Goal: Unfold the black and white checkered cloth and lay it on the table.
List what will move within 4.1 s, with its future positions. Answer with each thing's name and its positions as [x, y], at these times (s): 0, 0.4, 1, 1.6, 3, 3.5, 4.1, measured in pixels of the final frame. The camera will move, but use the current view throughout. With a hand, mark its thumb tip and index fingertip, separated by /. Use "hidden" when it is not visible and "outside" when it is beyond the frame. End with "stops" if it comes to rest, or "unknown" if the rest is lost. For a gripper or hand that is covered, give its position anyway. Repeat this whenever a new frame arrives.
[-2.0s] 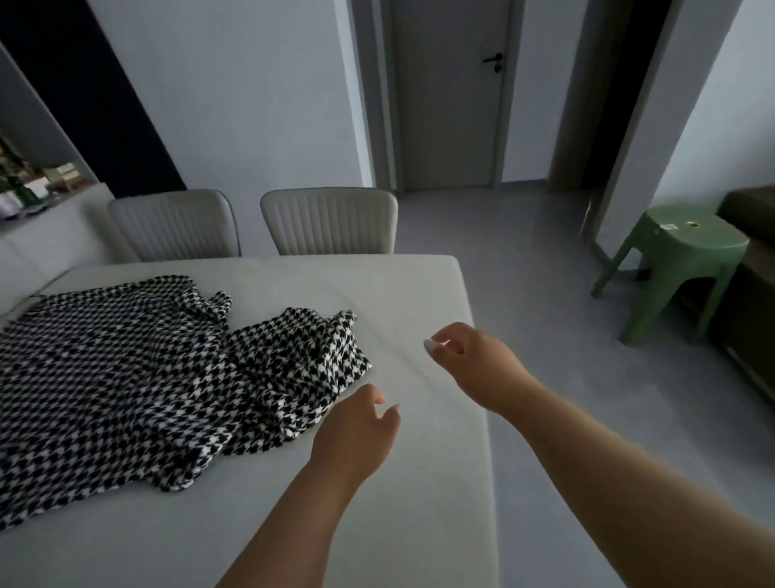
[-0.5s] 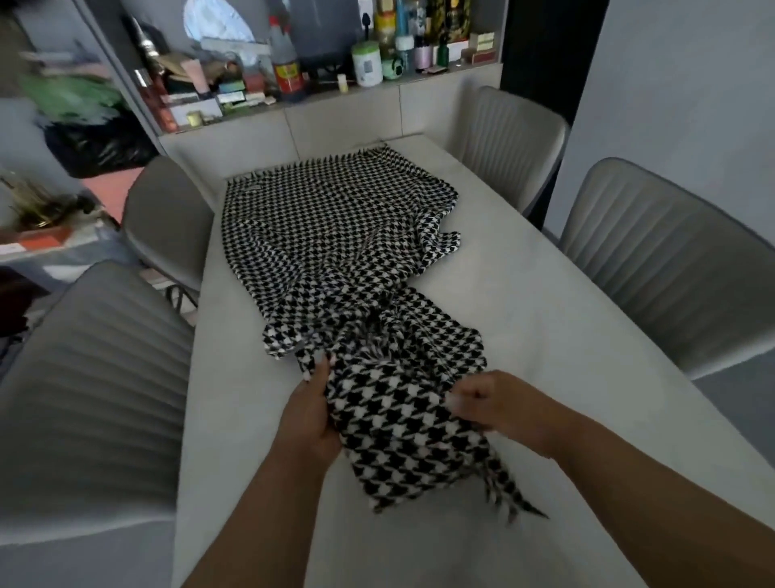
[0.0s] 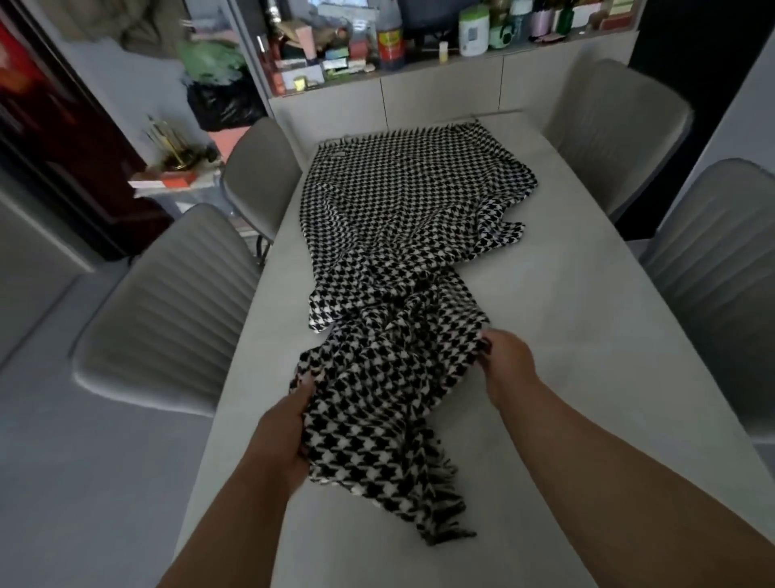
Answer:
black and white checkered cloth: [400, 249] [406, 268] [403, 299] [409, 301] [422, 323] stops
left hand: [317, 374]/[340, 384] [246, 365]/[272, 376] [277, 500]/[272, 525] [336, 423]/[353, 443] [294, 506]/[286, 535] [259, 528]/[248, 543] [237, 572]/[215, 584]
right hand: [476, 333]/[474, 336] [596, 310]/[614, 338] [574, 441]/[615, 442] [559, 389]/[564, 414] [606, 465]/[622, 481] [642, 531]/[693, 517] [462, 575]/[505, 518]

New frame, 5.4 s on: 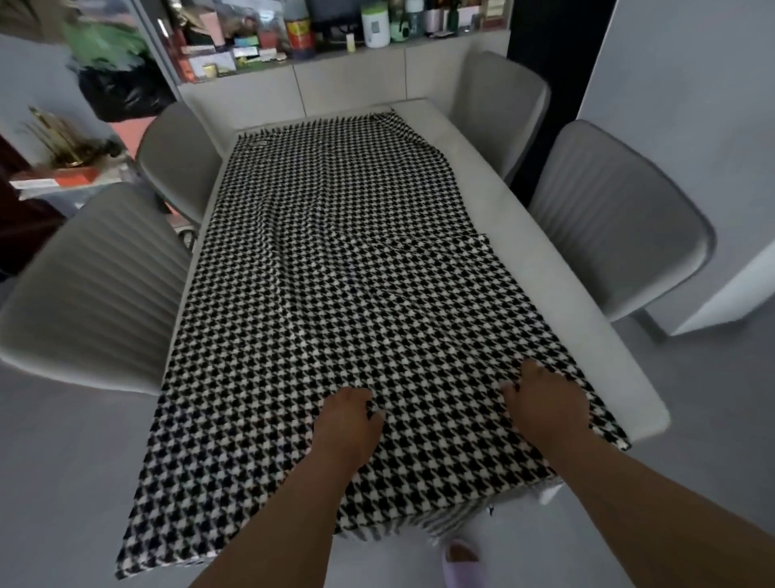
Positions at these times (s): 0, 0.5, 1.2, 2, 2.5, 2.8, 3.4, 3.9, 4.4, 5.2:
black and white checkered cloth: [357, 267] [344, 256] [356, 249] [356, 249] [356, 249] [356, 249] [368, 244] [372, 237] [371, 200] [376, 201]
left hand: [382, 406]/[367, 386] [486, 384]/[473, 399] [715, 270]/[695, 288] [609, 141]/[602, 152] [565, 131]/[559, 140] [502, 132]/[494, 141] [466, 174]/[444, 189] [449, 161]/[439, 177] [440, 127]/[424, 132] [438, 126]/[422, 134]
right hand: [505, 375]/[530, 363] [568, 333]/[577, 304] outside [678, 76]/[666, 80] [578, 64]/[563, 68] [502, 69]/[488, 73] [446, 152]/[427, 159] [429, 136]/[413, 142] [409, 111]/[401, 116] [408, 111]/[396, 116]

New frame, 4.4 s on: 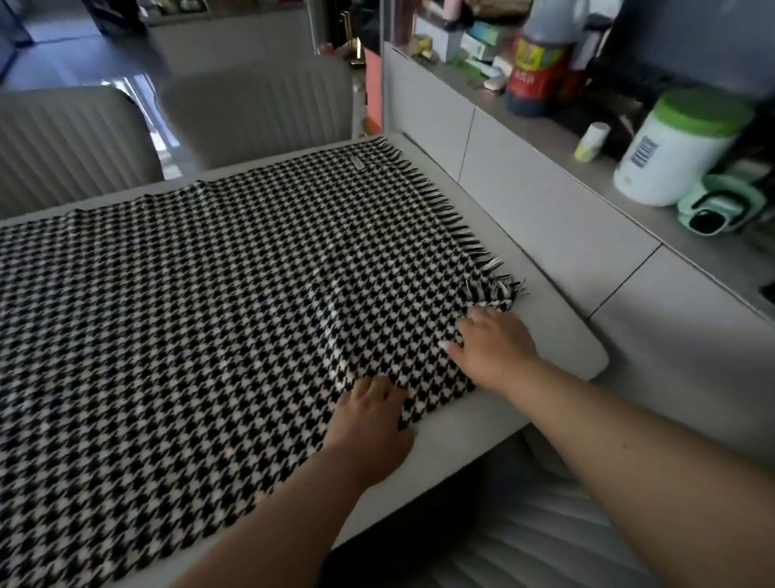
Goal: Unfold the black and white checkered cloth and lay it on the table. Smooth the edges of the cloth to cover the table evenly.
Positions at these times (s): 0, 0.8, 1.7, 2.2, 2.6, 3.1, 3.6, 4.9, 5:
black and white checkered cloth: [157, 339] [158, 347] [260, 259] [260, 259] [260, 259] [260, 259] [260, 259] outside outside

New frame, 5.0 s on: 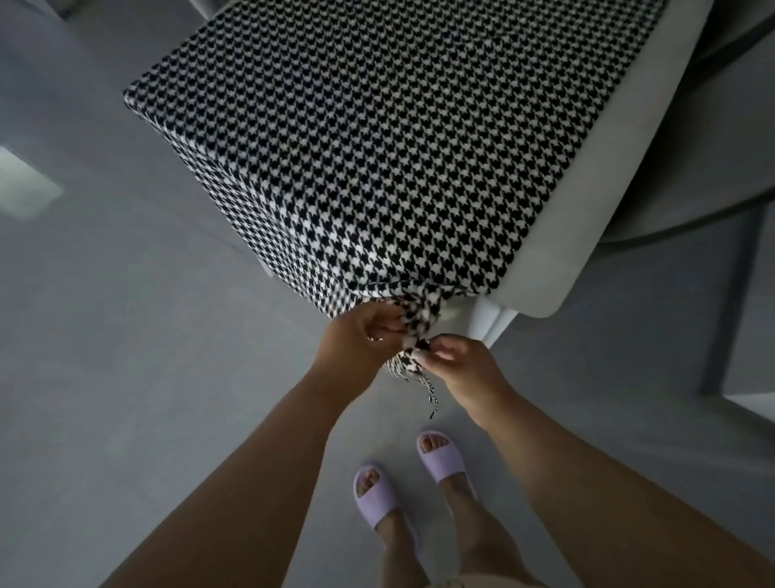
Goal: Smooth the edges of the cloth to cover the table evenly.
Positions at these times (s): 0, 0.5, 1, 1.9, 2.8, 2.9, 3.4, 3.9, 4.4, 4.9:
black and white checkered cloth: [430, 109] [407, 100] [402, 97] [401, 69] [422, 39] [419, 39] [403, 39] [402, 57] [416, 11] outside
left hand: [405, 342]/[403, 320] [374, 333]/[361, 342] [349, 351]/[341, 356] [330, 342]/[323, 349] [317, 295]/[312, 306] [315, 297]/[311, 304] [304, 358]/[323, 361] [317, 317]/[323, 306] [189, 202]/[205, 199] outside
right hand: [413, 354]/[419, 362] [370, 386]/[381, 369] [362, 313]/[363, 331] [346, 300]/[337, 319] [358, 326]/[372, 316] [342, 324]/[342, 314] [350, 304]/[342, 283] [370, 297]/[372, 272] [440, 222]/[434, 197] [646, 10]/outside

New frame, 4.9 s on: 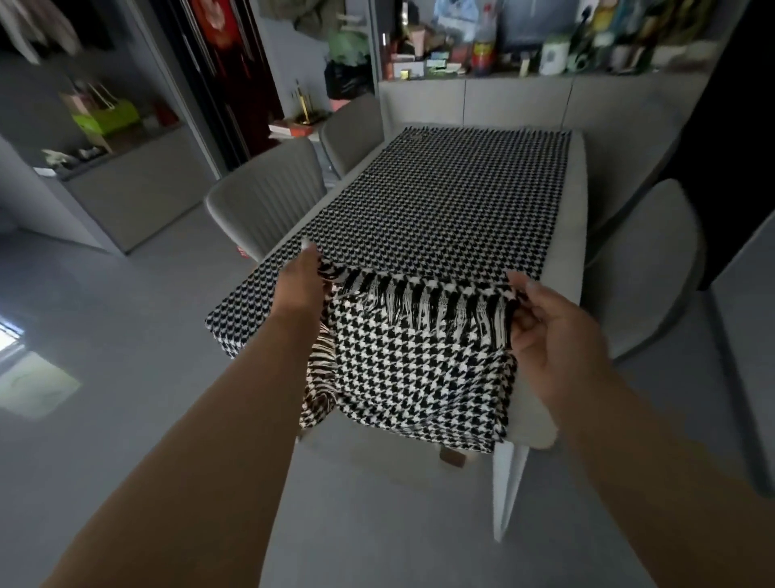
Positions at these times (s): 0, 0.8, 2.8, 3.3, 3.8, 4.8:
black and white checkered cloth: [436, 249] [547, 228] [560, 114] [530, 122] [502, 130] [519, 146]
left hand: [316, 247]/[330, 259] [476, 53]/[462, 92] unknown
right hand: [524, 288]/[506, 275] [655, 112]/[626, 126] [597, 75]/[587, 80] unknown

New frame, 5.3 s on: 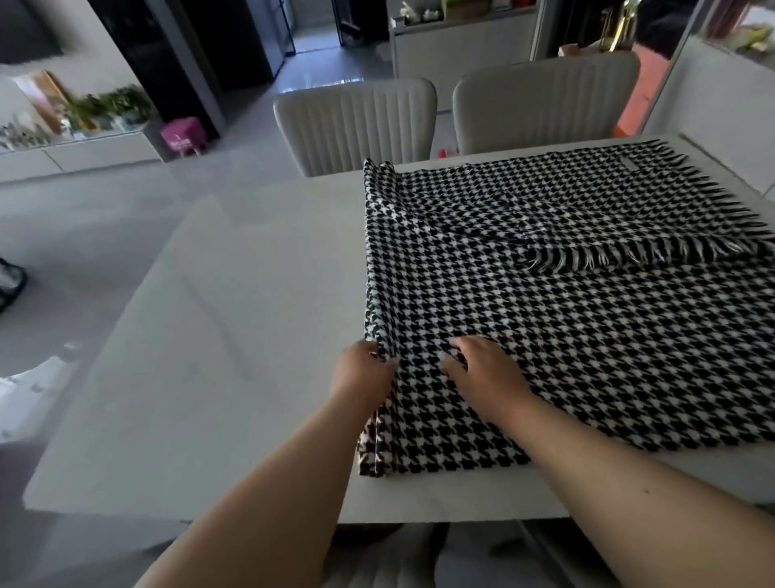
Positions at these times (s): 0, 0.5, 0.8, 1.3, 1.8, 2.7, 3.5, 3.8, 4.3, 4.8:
black and white checkered cloth: [545, 303] [526, 302] [523, 299] [515, 301] [510, 299] [495, 305] [506, 279] stops
left hand: [393, 359]/[376, 348] [379, 344]/[377, 332] [347, 356]/[344, 344] [340, 360]/[332, 356] [358, 351]/[344, 348] [304, 390]/[286, 383] [198, 386]/[207, 398] [80, 457]/[87, 472] outside outside
right hand: [441, 350]/[453, 335] [441, 355]/[435, 345] [442, 358]/[435, 346] [440, 360]/[433, 350] [437, 361]/[432, 349] [394, 380]/[405, 352] [287, 325]/[299, 315] [141, 376]/[160, 377] outside outside

